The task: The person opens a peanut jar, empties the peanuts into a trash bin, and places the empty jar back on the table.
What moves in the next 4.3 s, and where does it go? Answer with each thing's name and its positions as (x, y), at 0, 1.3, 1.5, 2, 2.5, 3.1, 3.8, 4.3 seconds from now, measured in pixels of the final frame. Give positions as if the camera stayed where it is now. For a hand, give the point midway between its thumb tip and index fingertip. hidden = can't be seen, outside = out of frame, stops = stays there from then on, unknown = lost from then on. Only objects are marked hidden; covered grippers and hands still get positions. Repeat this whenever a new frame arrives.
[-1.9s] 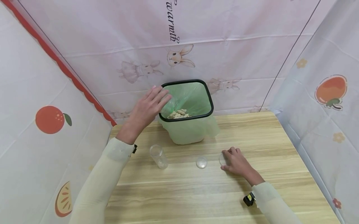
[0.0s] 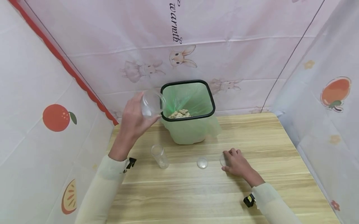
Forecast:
clear plastic peanut jar: (151, 104) (173, 136) (177, 139) (188, 149) (187, 159) stops
left hand: (149, 105) (170, 136) (175, 140) (185, 150) (185, 159) stops

